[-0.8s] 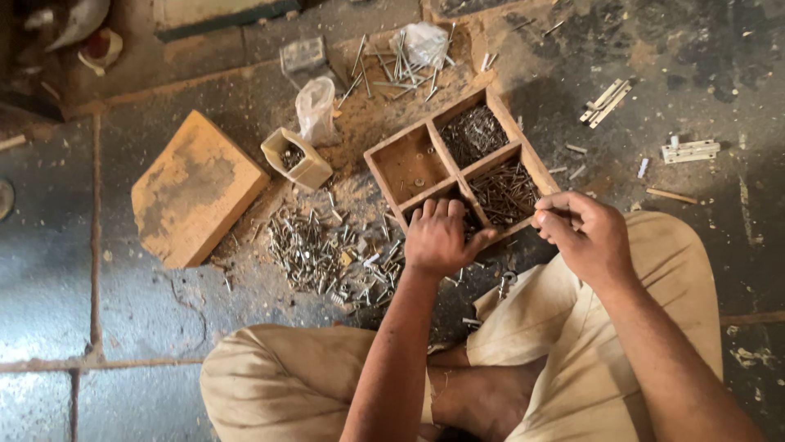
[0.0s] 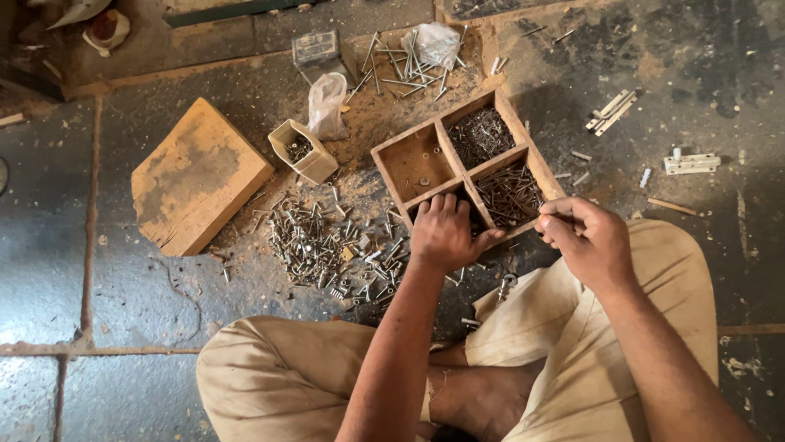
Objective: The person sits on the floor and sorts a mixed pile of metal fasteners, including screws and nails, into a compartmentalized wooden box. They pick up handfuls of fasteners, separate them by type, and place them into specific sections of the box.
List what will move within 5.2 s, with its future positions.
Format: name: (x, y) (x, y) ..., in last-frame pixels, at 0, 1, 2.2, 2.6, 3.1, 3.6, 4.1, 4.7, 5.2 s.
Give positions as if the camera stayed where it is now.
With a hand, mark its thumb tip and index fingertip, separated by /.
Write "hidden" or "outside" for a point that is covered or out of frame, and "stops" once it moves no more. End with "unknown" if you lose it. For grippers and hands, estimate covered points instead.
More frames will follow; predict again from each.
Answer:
left hand: (500, 231)/(456, 208) (500, 225)/(458, 217) (490, 217)/(469, 231) (494, 219)/(460, 233) (499, 231)/(459, 237) (479, 200)/(457, 216) (462, 188)/(452, 217) (411, 188)/(426, 206) (407, 195)/(440, 216)
right hand: (545, 219)/(544, 209) (544, 219)/(544, 209) (545, 220)/(544, 211) (545, 220)/(544, 210) (547, 218)/(545, 211) (549, 214)/(546, 207) (550, 213)/(548, 206) (516, 189)/(490, 192) (489, 189)/(462, 186)

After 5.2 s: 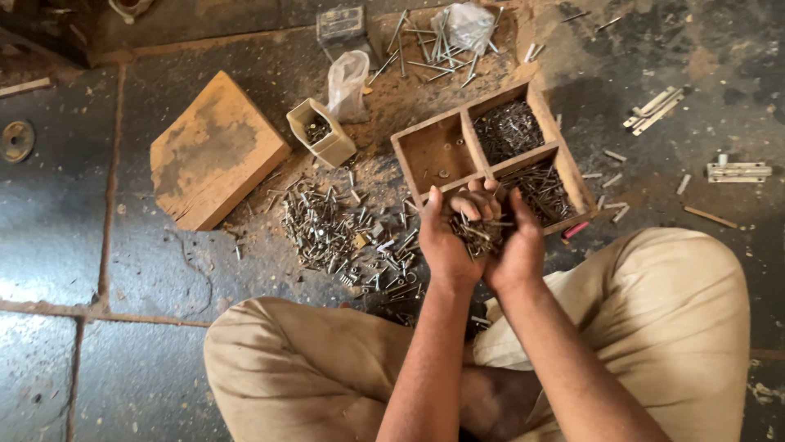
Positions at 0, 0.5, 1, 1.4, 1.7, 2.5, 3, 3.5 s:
handful of mixed metal screws and nails: (478, 232) (497, 241) (500, 230) (497, 226) (495, 224) (489, 217) (436, 282) (382, 305)
left hand: (433, 192)/(466, 218) (489, 202)/(512, 225) (475, 191)/(504, 205) (530, 203)/(530, 210) (545, 203)/(538, 205) (429, 203)/(475, 178) (417, 245)/(444, 223) (347, 278)/(367, 250)
right hand: (519, 192)/(490, 186) (531, 188)/(508, 181) (532, 194)/(511, 193) (530, 194)/(506, 189) (536, 205)/(497, 194) (509, 189)/(488, 183) (409, 266)/(402, 247) (366, 339)/(335, 286)

